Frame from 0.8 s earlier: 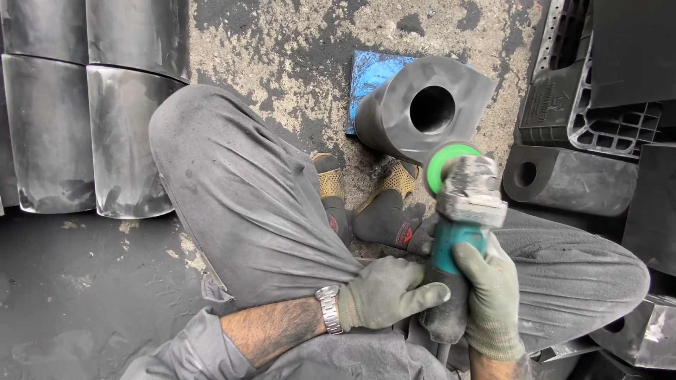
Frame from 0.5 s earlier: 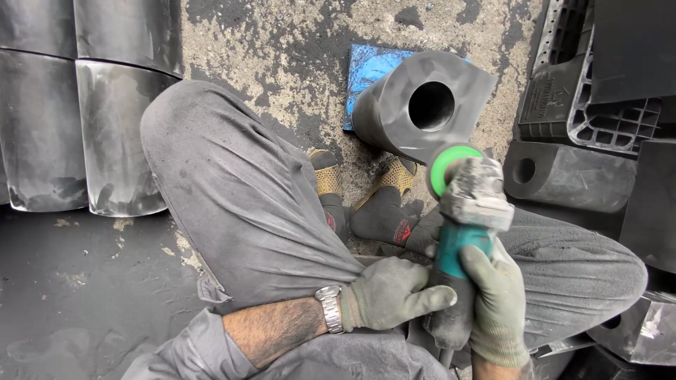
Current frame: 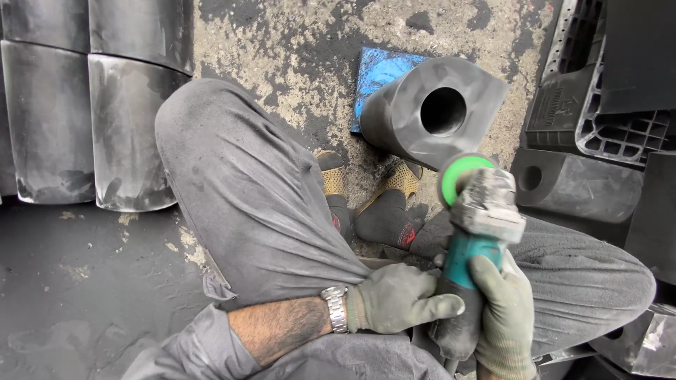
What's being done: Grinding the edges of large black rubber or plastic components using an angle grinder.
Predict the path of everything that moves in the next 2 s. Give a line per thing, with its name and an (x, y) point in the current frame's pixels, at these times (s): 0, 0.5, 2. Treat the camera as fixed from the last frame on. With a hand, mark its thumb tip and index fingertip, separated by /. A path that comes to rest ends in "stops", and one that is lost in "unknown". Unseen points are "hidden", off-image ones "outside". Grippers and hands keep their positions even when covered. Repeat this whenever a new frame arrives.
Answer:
teal angle grinder with green disc: (474, 251) (472, 249) (535, 280)
left hand: (455, 302)/(421, 304) (453, 298)/(424, 298) (417, 160)/(389, 142)
right hand: (477, 256)/(466, 235) (476, 253)/(462, 233) (547, 288)/(523, 254)

